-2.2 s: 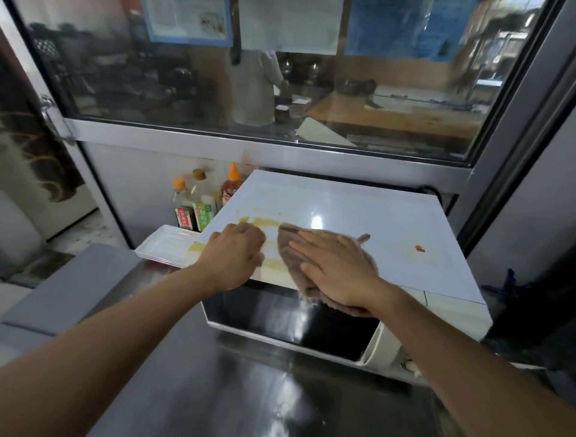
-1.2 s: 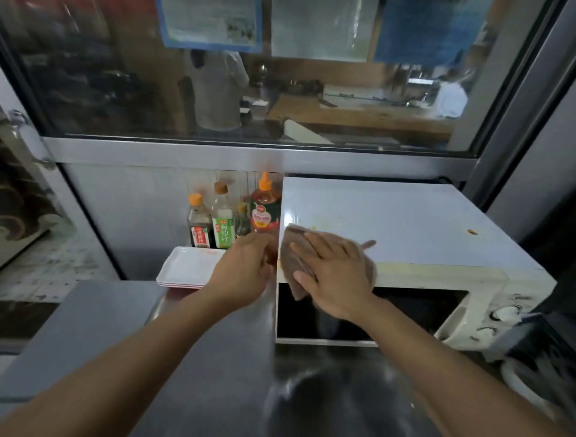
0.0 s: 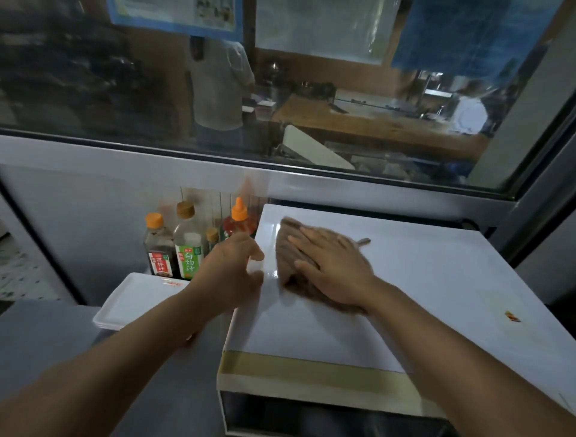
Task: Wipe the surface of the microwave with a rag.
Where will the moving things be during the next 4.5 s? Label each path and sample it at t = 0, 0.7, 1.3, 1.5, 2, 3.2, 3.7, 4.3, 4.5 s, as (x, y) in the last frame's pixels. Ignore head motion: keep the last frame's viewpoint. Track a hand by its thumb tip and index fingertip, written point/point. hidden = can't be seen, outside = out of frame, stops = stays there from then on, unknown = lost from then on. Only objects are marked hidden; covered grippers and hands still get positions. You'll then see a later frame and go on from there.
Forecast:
brown cloth rag: (315, 264) (292, 230) (275, 266) (260, 340) (330, 330) (369, 328) (411, 281) (392, 270) (398, 271)
left hand: (262, 269)/(264, 254) (248, 259)/(244, 235) (218, 277)/(223, 250) (214, 276)/(217, 254) (255, 329)/(259, 303) (311, 286)/(333, 251) (386, 246)/(452, 184) (307, 235)/(359, 211) (360, 254)/(357, 221)
right hand: (295, 260)/(289, 234) (276, 217)/(260, 203) (256, 254)/(237, 250) (243, 330)/(223, 316) (306, 316)/(300, 280) (438, 306)/(426, 272) (450, 317)/(428, 289) (435, 249)/(447, 203) (444, 237)/(434, 217)

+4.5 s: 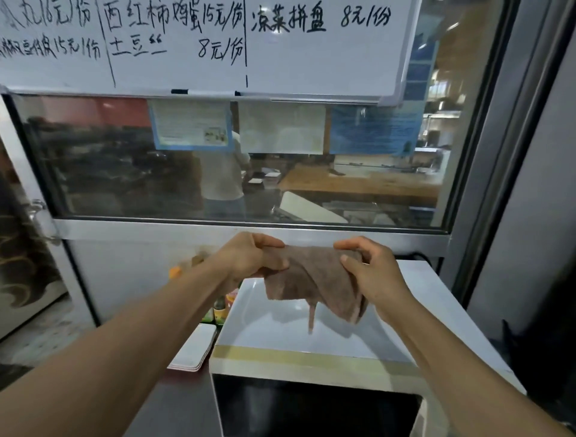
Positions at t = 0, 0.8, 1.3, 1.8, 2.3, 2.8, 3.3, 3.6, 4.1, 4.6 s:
brown cloth rag: (315, 278) (309, 268) (287, 305) (282, 276) (262, 262) (243, 286) (241, 288) (236, 312) (261, 333) (257, 333)
left hand: (288, 267)/(290, 250) (269, 258)/(278, 253) (244, 293)/(253, 281) (249, 302)/(247, 277) (242, 294)/(233, 269) (228, 287)/(219, 267) (218, 299)/(214, 281) (209, 307)/(211, 288) (221, 315)/(227, 296) (199, 333)/(208, 308)
right hand: (341, 255)/(332, 243) (338, 278)/(338, 270) (293, 309)/(267, 300) (280, 280)/(270, 267) (259, 258)/(253, 252) (242, 294)/(232, 295) (231, 290)/(230, 301) (247, 315)/(227, 304) (263, 340)/(248, 317) (231, 318)/(238, 314)

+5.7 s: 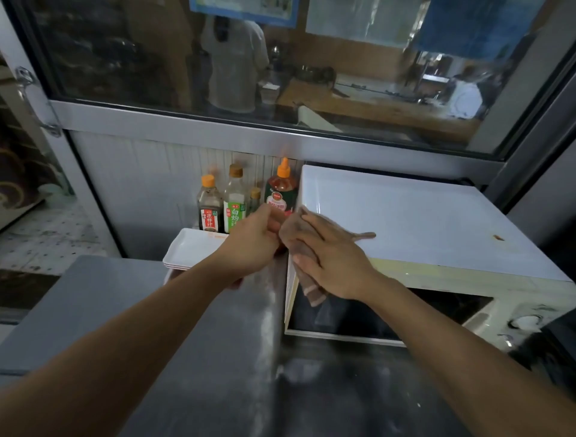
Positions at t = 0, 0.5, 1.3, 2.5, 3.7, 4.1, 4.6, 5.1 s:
brown cloth rag: (311, 252) (433, 269) (522, 281) (490, 215) (450, 197) (406, 191) (424, 190) (385, 188)
left hand: (278, 232)/(289, 218) (315, 253)/(327, 231) (409, 253)/(420, 236) (449, 228)/(449, 214) (399, 195)/(399, 183) (358, 190)/(355, 179) (335, 196)/(334, 180) (322, 199)/(323, 180)
right hand: (295, 252)/(288, 228) (428, 278)/(432, 254) (520, 288)/(517, 265) (495, 208)/(490, 196) (452, 190)/(442, 180) (405, 183)/(397, 173) (421, 187)/(414, 173) (384, 181)/(373, 173)

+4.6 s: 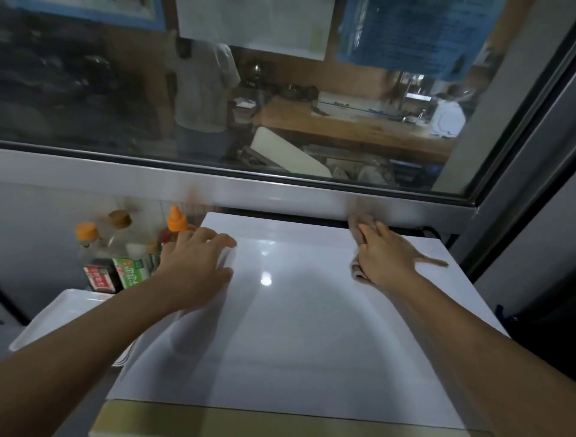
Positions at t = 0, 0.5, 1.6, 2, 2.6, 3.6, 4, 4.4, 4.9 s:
brown cloth rag: (367, 248) (314, 245) (332, 266) (257, 272) (238, 347) (407, 262) (474, 339) (425, 368) (464, 391)
left hand: (233, 264)/(238, 238) (212, 270)/(219, 239) (189, 295)/(196, 256) (184, 304)/(190, 258) (176, 309)/(190, 259) (311, 324)/(315, 301) (341, 364)/(346, 335) (297, 392)/(301, 358) (210, 409)/(217, 373)
right hand: (362, 244)/(356, 223) (308, 239)/(301, 222) (323, 261)/(326, 237) (252, 267)/(243, 239) (239, 344)/(208, 324) (405, 255)/(380, 234) (478, 332)/(439, 305) (416, 368)/(395, 320) (449, 384)/(433, 333)

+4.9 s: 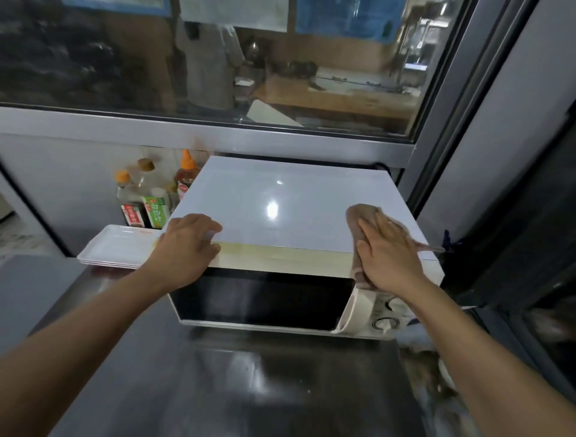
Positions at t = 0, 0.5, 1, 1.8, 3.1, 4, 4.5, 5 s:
brown cloth rag: (373, 243) (251, 245) (411, 265) (392, 283) (456, 311) (408, 324) (382, 327) (378, 294)
left hand: (215, 244)/(219, 231) (196, 246)/(201, 230) (294, 253)/(304, 235) (306, 274)/(330, 246) (354, 265)/(356, 244) stops
right hand: (361, 237)/(359, 215) (241, 246)/(236, 218) (410, 260)/(412, 233) (374, 300)/(398, 275) (461, 307)/(475, 298) (417, 321)/(419, 315) (396, 320)/(397, 317) (398, 285)/(415, 269)

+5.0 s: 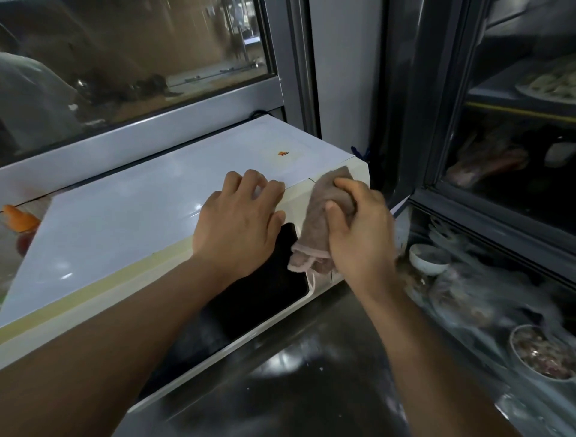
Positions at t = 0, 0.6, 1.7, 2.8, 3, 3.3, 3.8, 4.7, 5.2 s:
brown cloth rag: (321, 221) (303, 247) (348, 257) (360, 266) (345, 283) (328, 288) (325, 309) (345, 287) (322, 269)
right hand: (334, 198)/(339, 173) (308, 232)/(328, 213) (359, 234)/(364, 227) (367, 255)/(372, 246) (352, 271)/(359, 262) (343, 271)/(343, 252) (345, 291)/(346, 282) (365, 276)/(361, 267) (324, 256)/(330, 226)

